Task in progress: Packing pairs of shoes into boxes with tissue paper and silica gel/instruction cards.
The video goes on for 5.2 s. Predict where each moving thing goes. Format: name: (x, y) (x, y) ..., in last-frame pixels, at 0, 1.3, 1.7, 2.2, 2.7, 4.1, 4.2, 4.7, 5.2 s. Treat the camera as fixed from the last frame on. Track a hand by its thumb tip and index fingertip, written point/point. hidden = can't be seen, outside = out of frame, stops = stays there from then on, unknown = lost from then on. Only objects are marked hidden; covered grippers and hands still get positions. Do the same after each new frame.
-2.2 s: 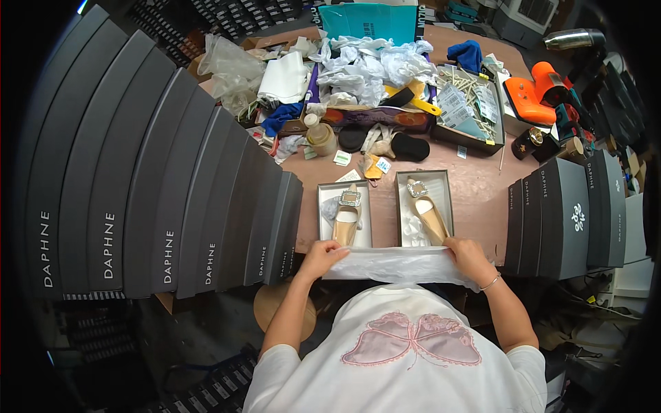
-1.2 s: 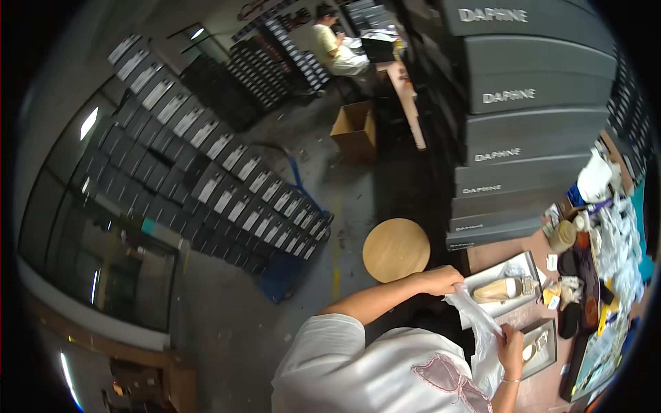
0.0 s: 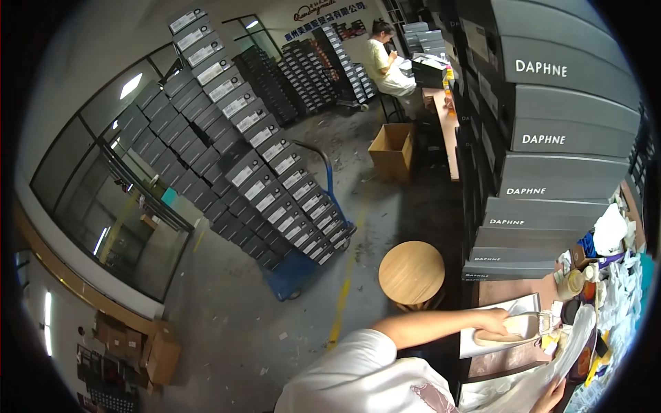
beige high-heeled shoe with jeweled buckle: (513, 328) (468, 378) (475, 371) (472, 367) (476, 352) (482, 356) (479, 360) (472, 348) (478, 350)
thin white tissue strip: (558, 367) (516, 346) (510, 342) (505, 340) (507, 358) (506, 347) (505, 351) (510, 325) (514, 324)
left hand: (502, 336)/(506, 327) (505, 356)/(504, 366) (493, 369)/(502, 370) (488, 366)/(503, 367) (502, 348)/(516, 347) (505, 344)/(526, 326) (504, 345)/(527, 327) (503, 333)/(518, 318) (505, 333)/(522, 317)
right hand: (555, 377)/(556, 376) (508, 392)/(509, 388) (520, 388)/(520, 384) (521, 391)/(524, 383) (486, 369)/(495, 367) (487, 370)/(498, 363) (482, 373)/(493, 366) (498, 342)/(521, 333) (508, 345)/(527, 336)

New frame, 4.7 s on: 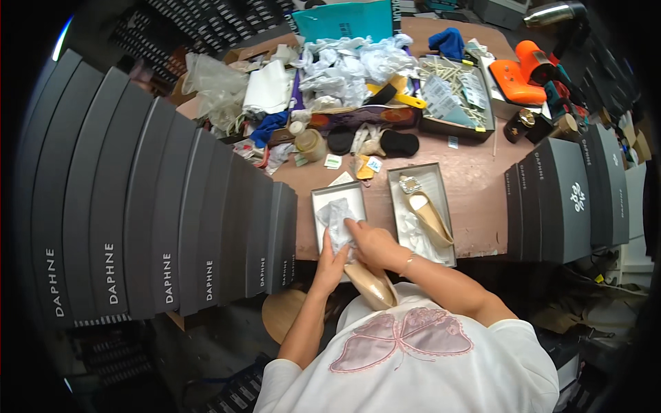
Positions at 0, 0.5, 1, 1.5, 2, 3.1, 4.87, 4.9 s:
beige high-heeled shoe with jeweled buckle: (364, 273) (363, 271) (342, 284) (338, 270) (338, 239) stops
thin white tissue strip: (341, 229) (339, 229) (318, 254) (326, 237) (335, 218) stops
thin white tissue strip: (327, 212) (327, 212) (327, 212) (364, 207) (394, 253) (415, 256) (488, 226) (490, 222)
left hand: (346, 245)/(333, 224) (345, 245)/(329, 225) (324, 264)/(297, 246) (349, 233)/(318, 201) (355, 245)/(360, 242) (348, 243)/(349, 239) (417, 226)/(416, 219) (416, 228)/(416, 221)
right hand: (357, 248)/(349, 221) (358, 242)/(350, 218) (334, 248)/(331, 229) (371, 190)/(370, 182) (418, 248)/(421, 242) (469, 256)/(474, 255) (487, 230)/(483, 228) (490, 226)/(485, 224)

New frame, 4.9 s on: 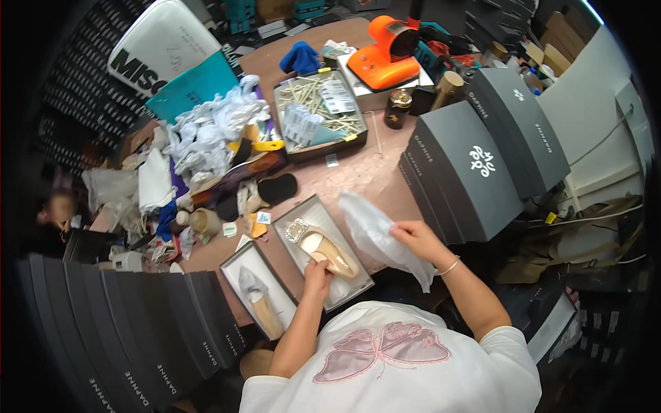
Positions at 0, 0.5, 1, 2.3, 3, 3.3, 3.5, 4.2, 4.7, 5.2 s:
beige high-heeled shoe with jeweled buckle: (323, 250) (296, 287) (324, 320) (326, 325) (320, 324) (303, 336) (297, 337) (292, 308) (318, 303) (317, 306)
thin white tissue strip: (380, 237) (315, 217) (293, 266) (298, 278) (282, 279) (307, 307) (303, 302) (309, 264) (296, 258) (293, 265)
left hand: (327, 260)/(326, 252) (305, 292)/(306, 274) (311, 280)/(317, 276) (314, 290)/(318, 282) (317, 310)/(317, 284) (298, 304)/(298, 281) (292, 308)/(294, 282) (285, 280)/(274, 257) (302, 267)/(298, 247) (303, 271)/(289, 247)
right hand: (391, 235)/(387, 233) (345, 239)/(345, 227) (352, 276)/(346, 276) (297, 247)/(274, 213) (303, 281)/(296, 272) (324, 316)/(306, 312) (325, 334)/(314, 314) (316, 244)/(323, 245) (306, 291)/(302, 285) (315, 294)/(307, 281)

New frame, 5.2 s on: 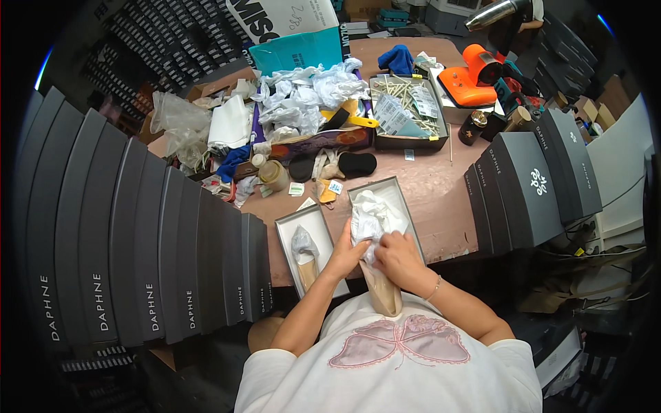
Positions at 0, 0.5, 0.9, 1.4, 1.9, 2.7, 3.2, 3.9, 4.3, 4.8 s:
beige high-heeled shoe with jeweled buckle: (306, 260) (306, 260) (306, 260) (306, 260) (306, 259) (342, 244) (384, 246) (306, 246) (307, 252) (307, 252)
beige high-heeled shoe with jeweled buckle: (379, 273) (374, 267) (384, 265) (386, 264) (382, 237) (402, 231) (424, 233) (442, 210) stops
thin white tissue strip: (303, 244) (303, 244) (303, 244) (303, 244) (303, 240) (335, 212) (374, 213) (300, 229) stops
thin white tissue strip: (367, 229) (357, 227) (370, 221) (370, 221) (376, 207) (392, 198) (406, 200) (429, 192) stops
white shoe dust bag: (380, 206) (380, 206) (380, 206) (380, 206) (380, 206) (380, 206) (377, 210) (373, 215) (401, 261) (392, 301)
left hand: (371, 239)/(362, 215) (367, 240)/(358, 214) (370, 239)/(359, 215) (375, 236)/(348, 207) (320, 268)/(300, 254) (350, 254)/(364, 253) (390, 253)/(407, 253) (312, 250)/(295, 240) (394, 267)/(396, 256) (353, 290)/(353, 280)
right hand: (378, 262)/(376, 247) (373, 246)/(368, 213) (388, 242)/(381, 207) (391, 243)/(383, 211) (391, 224)/(391, 200) (402, 235)/(395, 228) (422, 234)/(404, 240) (379, 216)/(379, 203) (428, 234)/(421, 234) (427, 293)/(423, 287)

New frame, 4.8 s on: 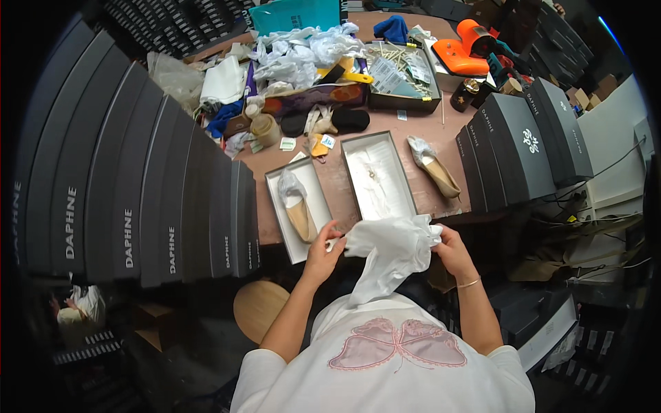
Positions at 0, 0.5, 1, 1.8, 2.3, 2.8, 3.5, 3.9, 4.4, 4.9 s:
beige high-heeled shoe with jeweled buckle: (296, 206) (296, 206) (296, 206) (385, 324) (389, 348) (386, 337) (360, 210) hidden hidden hidden
thin white tissue strip: (289, 186) (289, 186) (289, 186) (336, 324) (346, 346) hidden hidden hidden hidden hidden
white shoe dust bag: (388, 251) (376, 300) (336, 328) (306, 311) (326, 327) (349, 327) (357, 212) (299, 189) (454, 179) (453, 168)
left hand: (346, 241)/(345, 232) (352, 293)/(346, 278) (323, 328)/(324, 324) (285, 304)/(283, 299) (306, 326)/(306, 322) (336, 329)/(331, 322) (374, 295)/(384, 275) (301, 214)/(296, 205) (378, 185)/(372, 170) (387, 201)/(379, 204)
right hand: (424, 243)/(420, 238) (404, 275)/(402, 272) (329, 259)/(323, 228) (422, 319)/(396, 316) (416, 340)/(395, 335) (411, 326)/(389, 327) (359, 243)/(348, 224) (368, 236)/(370, 208) (457, 198)/(451, 188) (459, 183)/(449, 177)

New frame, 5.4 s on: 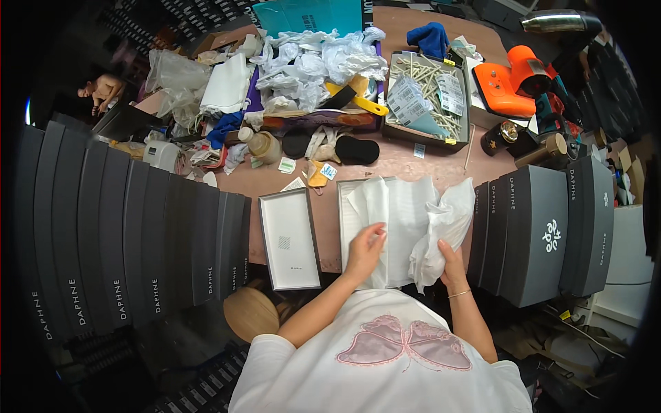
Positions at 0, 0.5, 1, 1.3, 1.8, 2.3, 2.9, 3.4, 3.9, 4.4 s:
white shoe dust bag: (444, 232) (442, 236) (449, 235) (536, 177) (440, 210) (361, 226) hidden hidden hidden hidden
folded white shoe dust bag: (374, 212) (295, 209) (264, 217) stops
large striped white wrapping paper: (405, 222) (393, 227) (383, 225) (448, 197) (369, 226) (380, 227) (376, 231) (338, 236) stops
left hand: (386, 235)/(383, 226) (294, 217)/(287, 208) (356, 226)/(361, 226) (422, 186)/(434, 186) (331, 236)/(335, 237) (307, 236)/(313, 230) (340, 248)/(346, 250) (323, 251)/(328, 245) (326, 247)/(331, 240) (319, 247)/(324, 242)
right hand: (438, 241)/(436, 228) (447, 240)/(440, 229) (455, 241)/(445, 229) (537, 227)/(528, 196) (444, 232)/(447, 219) (367, 257)/(374, 237) (393, 256)/(395, 249) (379, 232)/(378, 222) (374, 236)/(374, 231) (374, 236)/(376, 231)

